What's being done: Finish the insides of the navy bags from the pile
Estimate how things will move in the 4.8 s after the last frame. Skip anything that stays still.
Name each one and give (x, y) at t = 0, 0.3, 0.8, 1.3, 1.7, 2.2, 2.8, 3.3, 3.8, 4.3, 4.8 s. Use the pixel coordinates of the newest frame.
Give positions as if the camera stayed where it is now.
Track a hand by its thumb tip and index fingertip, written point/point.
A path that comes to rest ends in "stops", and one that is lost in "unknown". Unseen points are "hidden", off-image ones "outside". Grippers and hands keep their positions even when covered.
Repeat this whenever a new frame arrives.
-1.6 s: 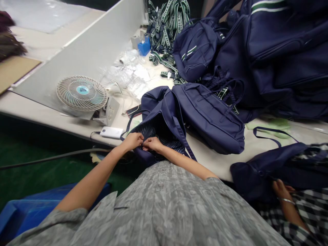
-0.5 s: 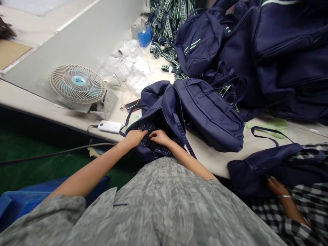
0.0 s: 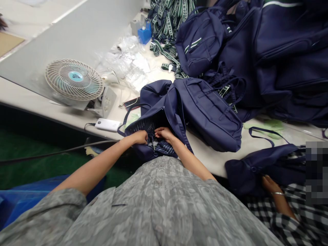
left hand: (146, 144)/(147, 142) (155, 142)/(156, 140) (158, 135)/(158, 136) (163, 134)/(163, 136) (154, 137)/(157, 138) (144, 133)/(145, 138) (142, 138)/(144, 135) (144, 131)/(145, 129) (144, 125)/(141, 125) (152, 126)/(150, 124) (150, 126)/(145, 124)
right hand: (157, 134)/(155, 132) (157, 134)/(155, 131) (162, 135)/(154, 131) (162, 133)/(157, 129) (161, 126)/(159, 126) (146, 136)/(145, 137) (150, 136)/(150, 137) (153, 128)/(152, 128) (157, 126)/(156, 127) (148, 138)/(151, 139) (143, 144)/(146, 145)

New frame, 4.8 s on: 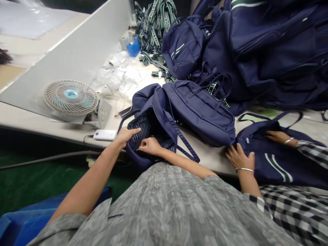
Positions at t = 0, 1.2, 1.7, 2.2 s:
left hand: (142, 130)/(139, 129) (138, 135)/(137, 133) (133, 133)/(133, 132) (134, 134)/(137, 129)

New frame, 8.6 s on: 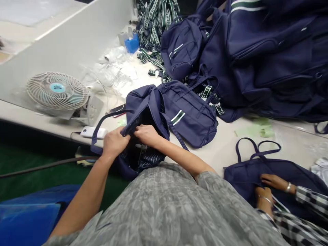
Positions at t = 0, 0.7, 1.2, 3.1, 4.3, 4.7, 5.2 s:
left hand: (128, 134)/(128, 131) (125, 133)/(127, 128) (124, 135)/(124, 131) (142, 144)/(143, 144) (129, 154)/(130, 156) (126, 154)/(128, 155) (113, 151)/(98, 145)
right hand: (137, 135)/(138, 138) (156, 145)/(153, 143) (159, 144)/(158, 144) (150, 147)/(149, 146) (131, 149)/(135, 147) (127, 155)/(128, 154) (131, 151)/(131, 153)

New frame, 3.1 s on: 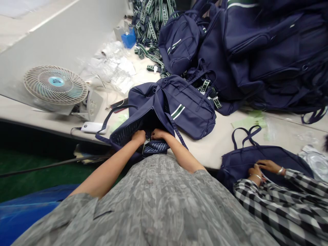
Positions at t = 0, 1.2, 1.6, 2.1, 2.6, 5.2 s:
left hand: (145, 138)/(145, 138) (134, 145)/(134, 148) (131, 145)/(133, 146) (118, 142)/(104, 136) (118, 141)/(110, 131) (133, 118)/(132, 123)
right hand: (153, 140)/(151, 140) (136, 141)/(139, 139) (132, 145)/(133, 146) (134, 143)/(135, 145) (143, 128)/(142, 131) (230, 140)/(228, 149)

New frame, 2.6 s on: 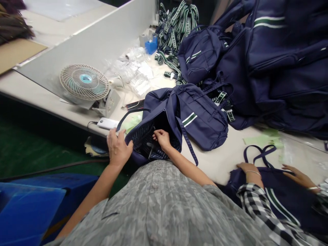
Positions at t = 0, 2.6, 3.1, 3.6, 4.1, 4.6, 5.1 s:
left hand: (131, 140)/(126, 130) (149, 120)/(146, 125) (148, 121)/(146, 127) (148, 134)/(151, 134) (148, 134)/(146, 137) (147, 132)/(145, 135) (147, 132)/(147, 135)
right hand: (155, 131)/(154, 133) (244, 158)/(241, 167) (212, 147)/(208, 156) unknown

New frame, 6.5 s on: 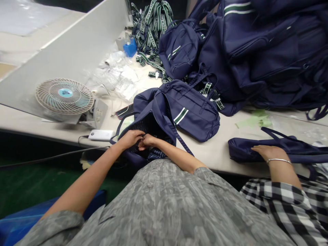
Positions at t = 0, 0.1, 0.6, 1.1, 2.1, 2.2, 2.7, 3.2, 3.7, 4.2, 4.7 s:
left hand: (142, 137)/(145, 136) (142, 137)/(145, 137) (141, 134)/(142, 136) (139, 133)/(139, 135) (139, 133)/(138, 134) (139, 133)/(138, 135) (141, 135)/(140, 136) (136, 137)/(137, 135) (139, 135)/(137, 133) (138, 134)/(138, 130) (138, 134)/(140, 132)
right hand: (139, 147)/(139, 145) (138, 146)/(138, 144) (143, 137)/(143, 138) (144, 136)/(141, 139) (141, 142)/(140, 142) (141, 142)/(140, 142) (139, 141)/(139, 141) (137, 139)/(138, 139) (138, 139)/(138, 140) (139, 139)/(138, 139) (142, 139)/(140, 138)

